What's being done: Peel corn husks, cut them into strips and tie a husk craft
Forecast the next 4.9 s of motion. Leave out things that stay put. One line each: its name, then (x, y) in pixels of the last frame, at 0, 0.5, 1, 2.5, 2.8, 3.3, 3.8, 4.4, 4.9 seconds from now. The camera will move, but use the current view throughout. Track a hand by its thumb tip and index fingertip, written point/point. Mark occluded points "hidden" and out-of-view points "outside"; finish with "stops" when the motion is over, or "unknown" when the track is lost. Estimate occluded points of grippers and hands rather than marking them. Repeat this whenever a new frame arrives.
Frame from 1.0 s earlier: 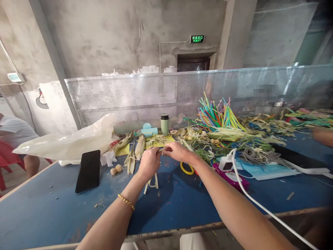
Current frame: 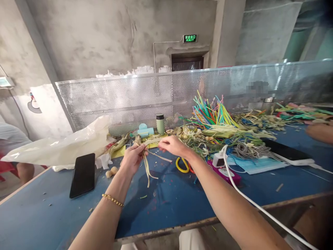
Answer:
left hand: (147, 145)/(145, 147) (153, 149)/(149, 152) (150, 148)/(148, 151) (150, 152)/(150, 154) (150, 152)/(150, 154) (152, 150)/(150, 152) stops
right hand: (161, 146)/(160, 150) (156, 148)/(156, 155) (152, 150)/(153, 155) (154, 153)/(154, 157) (155, 155)/(154, 158) (153, 156)/(154, 155) (155, 155)/(153, 155) (153, 152)/(154, 156) (153, 150)/(153, 156)

